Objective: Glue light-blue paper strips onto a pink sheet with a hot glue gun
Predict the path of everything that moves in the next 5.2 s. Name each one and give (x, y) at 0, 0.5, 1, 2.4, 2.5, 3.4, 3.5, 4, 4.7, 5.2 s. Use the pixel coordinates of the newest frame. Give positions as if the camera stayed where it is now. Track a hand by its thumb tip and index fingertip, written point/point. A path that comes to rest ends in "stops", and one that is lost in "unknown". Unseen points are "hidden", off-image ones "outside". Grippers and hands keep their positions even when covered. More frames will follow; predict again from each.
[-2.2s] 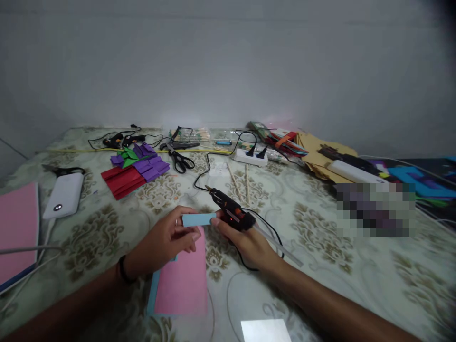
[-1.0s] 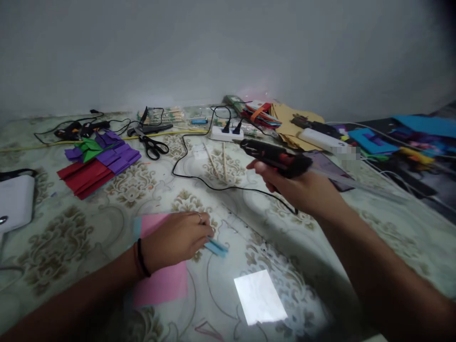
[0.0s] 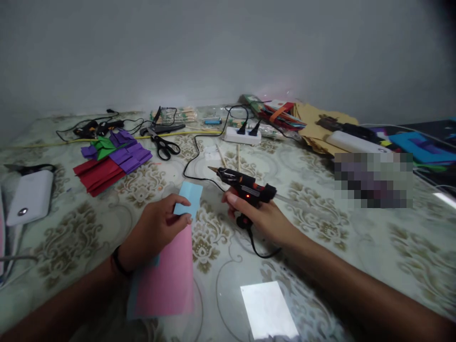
black hot glue gun: (244, 186) (227, 204) (226, 209) (230, 205) (230, 204) (233, 200) (234, 200) (236, 196) (234, 198) (235, 194)
folded light-blue paper strip: (188, 201) (184, 195) (185, 196) (182, 193) (183, 193) (187, 199) (187, 199) (189, 199) (192, 203) (189, 200)
left hand: (188, 217)/(188, 210) (187, 213)/(186, 201) (185, 215)/(187, 202) (180, 212)/(184, 200) (179, 212)/(184, 201) (180, 214)/(187, 207) (179, 215)/(187, 208) (178, 216)/(188, 208) (180, 218)/(192, 212) (180, 216)/(189, 206)
right hand: (223, 194)/(222, 202) (215, 221)/(220, 219) (212, 222)/(216, 221) (214, 215)/(225, 221) (215, 215)/(225, 220) (217, 209)/(224, 214) (218, 208)/(227, 215) (220, 205)/(230, 214) (219, 206)/(227, 214) (221, 204)/(227, 210)

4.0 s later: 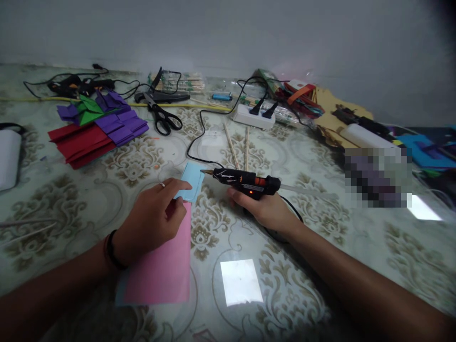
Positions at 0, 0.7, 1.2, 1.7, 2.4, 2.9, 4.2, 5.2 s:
black hot glue gun: (247, 181) (244, 184) (246, 180) (247, 173) (229, 181) stops
folded light-blue paper strip: (191, 181) (194, 186) (190, 182) (187, 177) (204, 190) (209, 214) (211, 210) (209, 204)
left hand: (177, 199)/(189, 191) (179, 202)/(193, 196) (179, 199)/(190, 189) (179, 197)/(188, 187) (181, 200)/(199, 200) (189, 207)/(202, 202) (196, 217)/(202, 211) (194, 206)/(193, 208)
right hand: (226, 190)/(234, 202) (225, 191)/(231, 201) (228, 190)/(232, 197) (232, 181)/(233, 186) (226, 193)/(220, 169) (207, 230)/(198, 191) (205, 225)/(209, 204) (216, 208)/(215, 208)

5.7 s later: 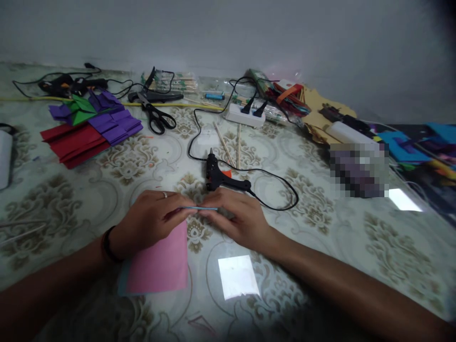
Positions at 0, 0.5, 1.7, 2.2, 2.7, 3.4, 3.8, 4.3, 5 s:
folded light-blue paper strip: (199, 208) (196, 200) (199, 205) (199, 198) (200, 201) (197, 195) (198, 197) (198, 207) (200, 201)
left hand: (193, 207)/(194, 209) (188, 202)/(191, 204) (192, 206)/(194, 207) (188, 199)/(185, 210) (191, 208)/(177, 217) (185, 197)/(183, 213) (187, 200)/(188, 206) (193, 207)/(197, 213) (188, 202)/(183, 211)
right hand: (201, 215)/(199, 213) (203, 204)/(202, 206) (201, 209)/(198, 209) (207, 198)/(205, 202) (200, 207)/(205, 214) (206, 199)/(209, 211) (208, 199)/(212, 206) (202, 212)/(202, 213) (201, 206)/(204, 206)

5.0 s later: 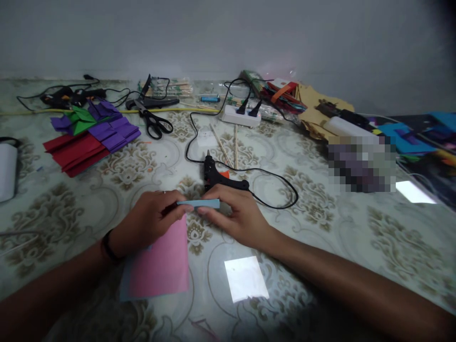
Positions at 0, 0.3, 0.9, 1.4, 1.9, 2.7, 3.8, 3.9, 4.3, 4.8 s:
folded light-blue paper strip: (198, 203) (201, 204) (197, 196) (193, 206) (193, 200) (193, 204) (191, 204) (190, 205) (192, 203) (189, 195)
left hand: (187, 205)/(182, 214) (187, 208)/(183, 217) (185, 202)/(176, 214) (190, 208)/(191, 213) (185, 203)/(187, 207) (189, 209)/(187, 215) (189, 207)/(185, 214) (189, 208)/(187, 215) (183, 197)/(181, 214) (182, 197)/(184, 200)
right hand: (199, 208)/(202, 208) (199, 209)/(204, 212) (205, 198)/(213, 207) (199, 211)/(201, 212) (203, 200)/(204, 204) (197, 209)/(200, 214) (202, 207)/(210, 216) (201, 208)/(205, 214) (203, 206)/(207, 215) (202, 205)/(201, 202)

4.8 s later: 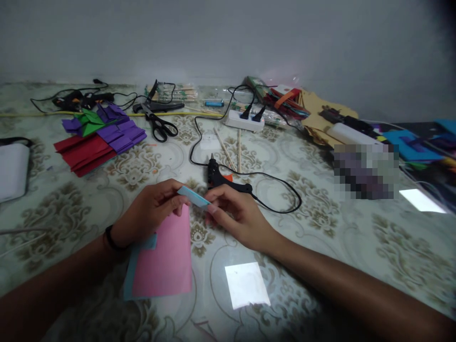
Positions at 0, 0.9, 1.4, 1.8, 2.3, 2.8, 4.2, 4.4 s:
black hot glue gun: (220, 181) (220, 181) (220, 181) (220, 181) (220, 181) (220, 181) (228, 174) (242, 166)
folded light-blue paper strip: (194, 197) (194, 201) (195, 204) (197, 205) (202, 216) (207, 220) (193, 194) (191, 191)
left hand: (187, 199)/(188, 202) (192, 205)/(195, 194) (193, 206)/(196, 187) (196, 215)/(204, 194) (198, 230)/(212, 210) (196, 221)/(210, 212) (186, 200)/(188, 201) (185, 197)/(186, 197)
right hand: (206, 207)/(205, 204) (197, 217)/(199, 208) (201, 210)/(199, 206) (201, 215)/(198, 205) (205, 214)/(210, 210) (207, 215)/(211, 199) (233, 188)/(227, 175) (234, 176)/(239, 175)

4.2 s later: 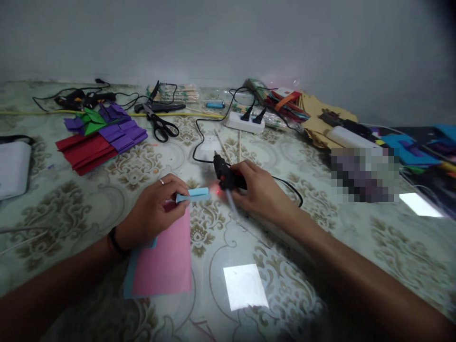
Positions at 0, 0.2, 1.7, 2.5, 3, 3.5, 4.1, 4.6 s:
black hot glue gun: (228, 175) (242, 168) (280, 159) (230, 194) (229, 195) (226, 203) (225, 204) (229, 202)
folded light-blue paper strip: (193, 195) (191, 191) (193, 194) (184, 195) stops
left hand: (186, 201)/(189, 202) (185, 197)/(186, 198) (187, 202)/(188, 199) (189, 201)/(186, 185) (187, 200)/(192, 191) (186, 202)/(192, 196) stops
right hand: (233, 189)/(227, 176) (234, 177)/(239, 176) (245, 171)/(249, 177) (213, 213)/(228, 206) (210, 212)/(224, 208) (209, 211)/(223, 214) (211, 211)/(223, 214) (211, 209)/(228, 212)

